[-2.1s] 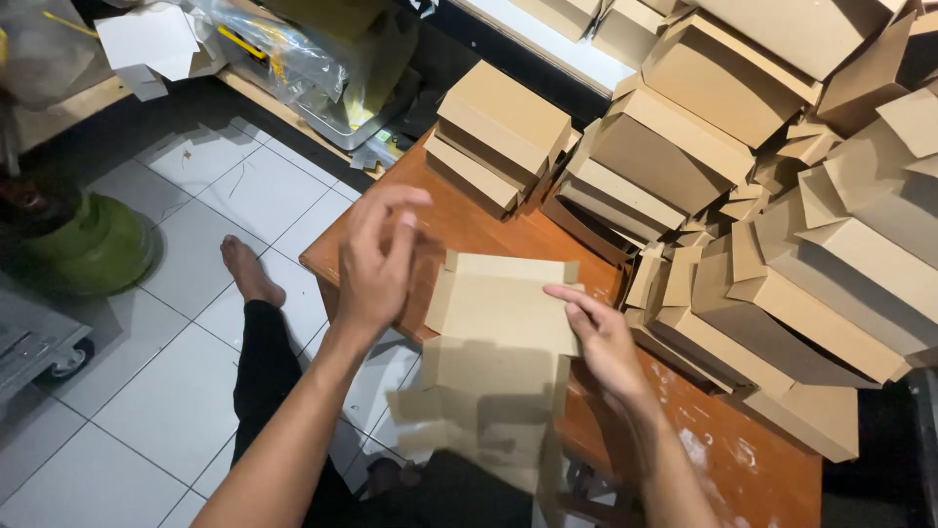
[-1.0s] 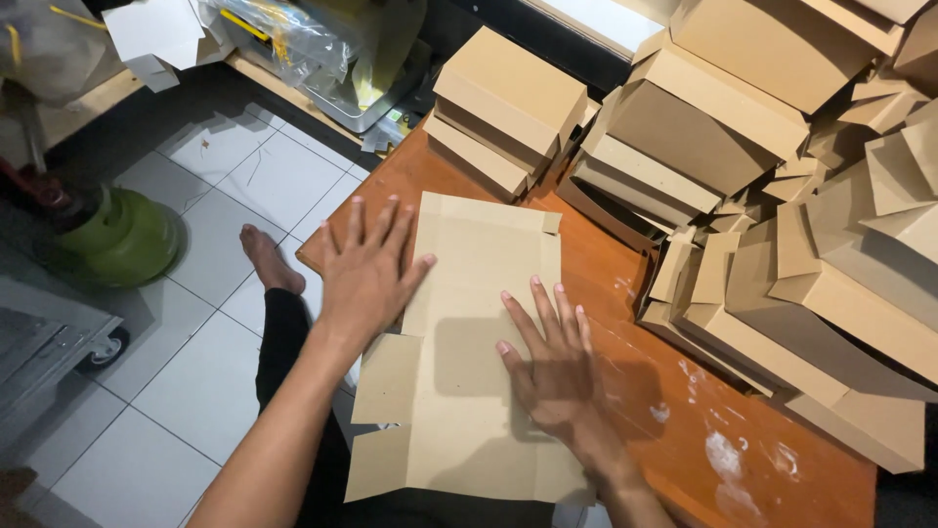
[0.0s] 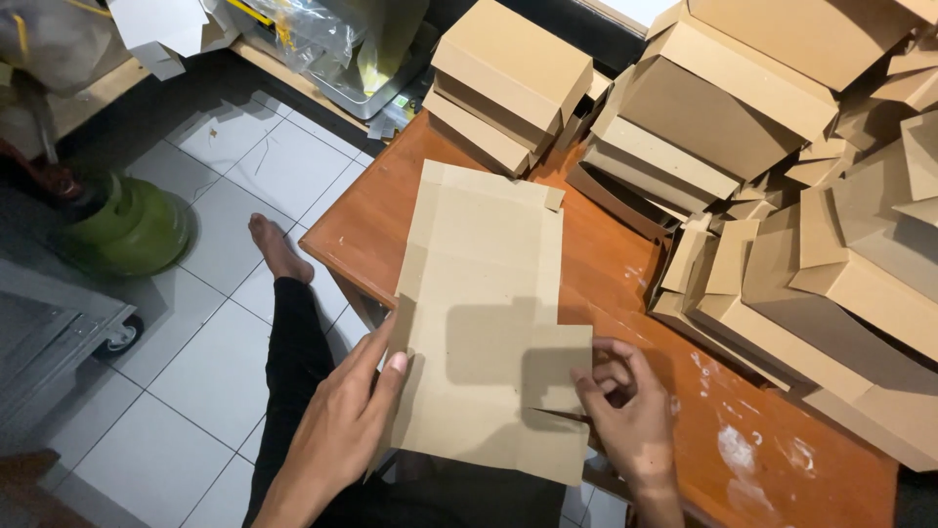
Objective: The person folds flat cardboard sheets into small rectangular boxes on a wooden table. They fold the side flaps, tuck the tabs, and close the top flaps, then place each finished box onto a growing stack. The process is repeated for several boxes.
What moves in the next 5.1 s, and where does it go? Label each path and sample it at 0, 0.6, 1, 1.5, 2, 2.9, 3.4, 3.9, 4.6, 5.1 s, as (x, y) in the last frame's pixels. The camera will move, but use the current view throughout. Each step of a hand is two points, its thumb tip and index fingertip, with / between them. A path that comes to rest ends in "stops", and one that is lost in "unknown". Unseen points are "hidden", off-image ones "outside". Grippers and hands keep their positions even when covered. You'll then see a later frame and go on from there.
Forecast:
brown cardboard folding box: (481, 320) (477, 320) (481, 319) (474, 319) (478, 322) (480, 294) (479, 296) (461, 311) (441, 312) (407, 310)
left hand: (398, 351)/(399, 303) (435, 353)/(438, 321) (434, 344)/(442, 318) (357, 432)/(365, 426) (404, 427)/(377, 417) (450, 337)/(382, 280) (412, 323)/(403, 290) (414, 347)/(384, 316) (420, 348)/(377, 292) (405, 342)/(337, 299)
right hand: (579, 375)/(594, 344) (503, 360)/(485, 342) (501, 355)/(478, 334) (497, 351)/(476, 335) (522, 350)/(512, 319) (553, 409)/(600, 406) (523, 413)/(553, 407) (542, 372)/(533, 361) (542, 353)/(533, 318) (542, 340)/(530, 314)

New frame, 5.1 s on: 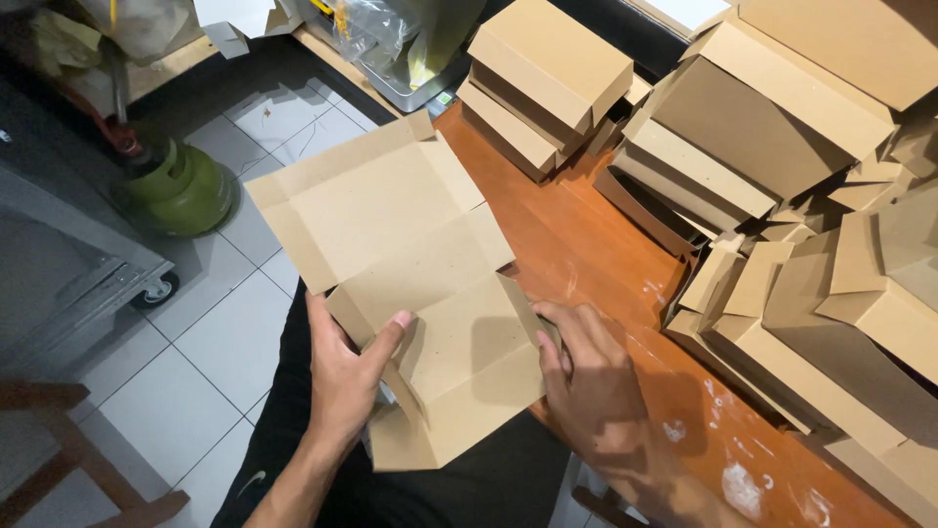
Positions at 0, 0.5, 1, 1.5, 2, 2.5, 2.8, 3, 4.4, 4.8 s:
brown cardboard folding box: (410, 286) (412, 288) (471, 308) (464, 284) (467, 277) (493, 295) (505, 291) (505, 293) (468, 269) (466, 262)
left hand: (403, 316)/(344, 267) (381, 290)/(374, 260) (411, 306)/(437, 320) (412, 313)/(426, 330) (437, 383)/(445, 323) (407, 317)/(427, 267) (432, 353)/(433, 257) (441, 374)/(441, 264) (427, 312)/(412, 237) (426, 289)/(412, 230)
right hand: (543, 336)/(534, 309) (556, 325)/(538, 291) (561, 304)/(578, 290) (493, 411)/(492, 302) (478, 378)/(504, 295) (521, 342)/(541, 270) (540, 321)/(595, 303) (539, 312)/(648, 238) (520, 325)/(539, 267) (518, 326)/(568, 262)

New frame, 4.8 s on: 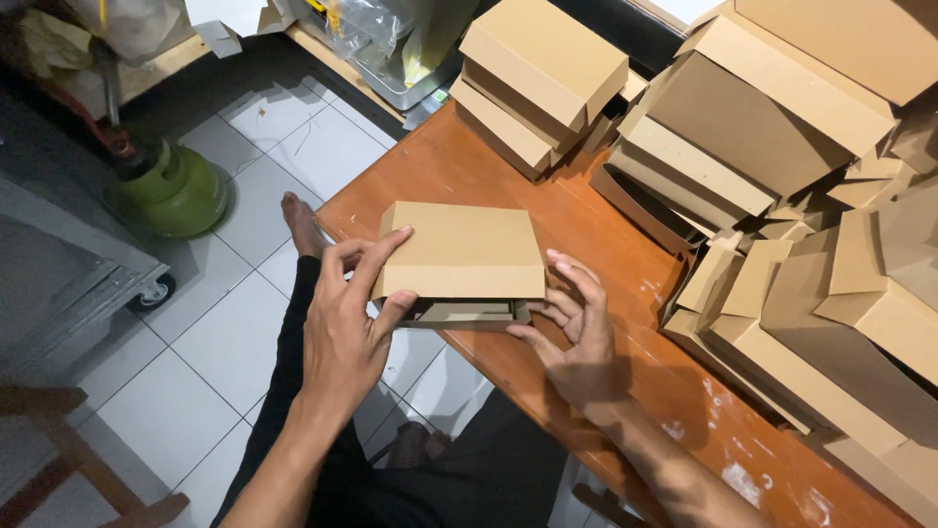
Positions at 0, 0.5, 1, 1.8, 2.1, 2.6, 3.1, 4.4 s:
brown cardboard folding box: (460, 264) (463, 265) (463, 275) (474, 273) (482, 278) (498, 275) (499, 277) (490, 262)
left hand: (419, 293)/(405, 233) (413, 285)/(402, 235) (412, 334)/(409, 263) (379, 321)/(413, 283) (430, 325)/(447, 312) (458, 338)/(479, 303) (453, 326)/(465, 305) (408, 274)/(422, 235)
right hand: (514, 328)/(564, 263) (511, 331)/(532, 324) (522, 325)/(531, 273) (540, 303)/(533, 269) (549, 301)/(531, 278) (482, 347)/(527, 274) (486, 345)/(531, 283) (516, 338)/(538, 275)

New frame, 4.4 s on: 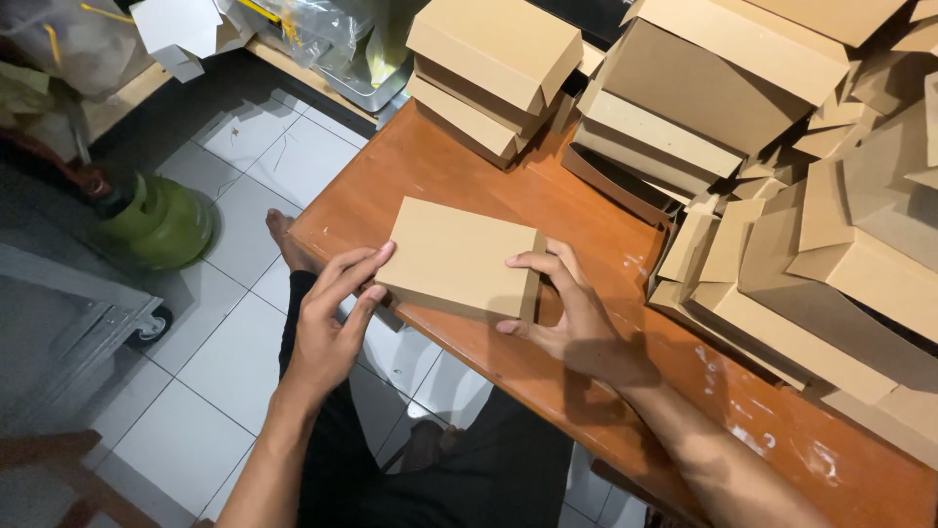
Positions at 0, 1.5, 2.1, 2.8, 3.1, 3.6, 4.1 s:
brown cardboard folding box: (462, 260) (464, 255) (444, 221) outside outside stops
left hand: (379, 282)/(387, 242) (466, 305)/(474, 280) (454, 285)/(471, 241) (512, 84)/outside (538, 92)/outside (499, 246)/(516, 234) (492, 259)/(506, 246)
right hand: (498, 332)/(512, 267) (485, 339)/(501, 251) (500, 346)/(564, 223) (502, 325)/(515, 247) (510, 326)/(519, 253) (514, 338)/(509, 340) outside

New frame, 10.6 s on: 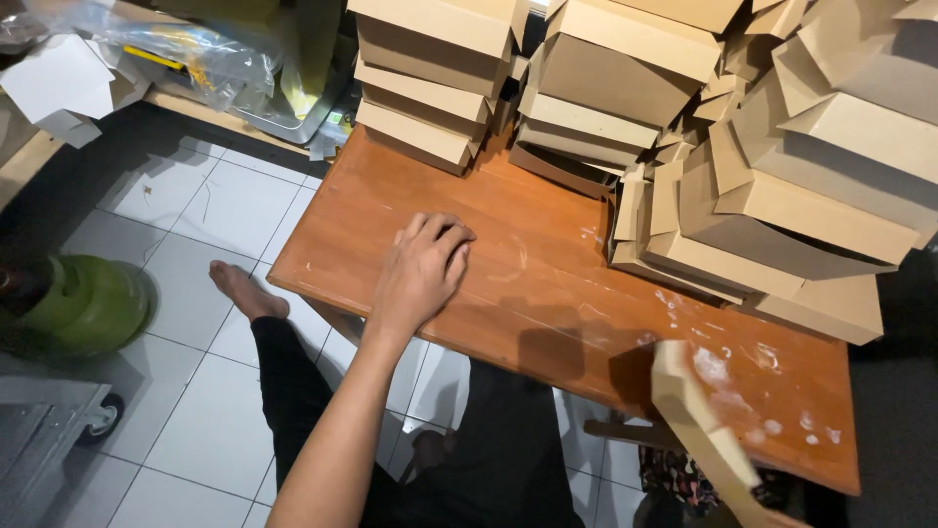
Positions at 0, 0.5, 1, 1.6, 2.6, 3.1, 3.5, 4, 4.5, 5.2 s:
flat brown cardboard sheet: (667, 407) (589, 394) (447, 308) (442, 321) (443, 327) (449, 319) (452, 318) (463, 310) (453, 311) (449, 311)
left hand: (467, 248)/(472, 241) (338, 245)/(388, 220) (455, 343)/(452, 289) (385, 392)/(391, 374) (484, 375)/(494, 333) (487, 363)/(489, 315) (340, 376)/(348, 363) (445, 372)/(433, 339) (437, 374)/(430, 341) (359, 389)/(369, 383)

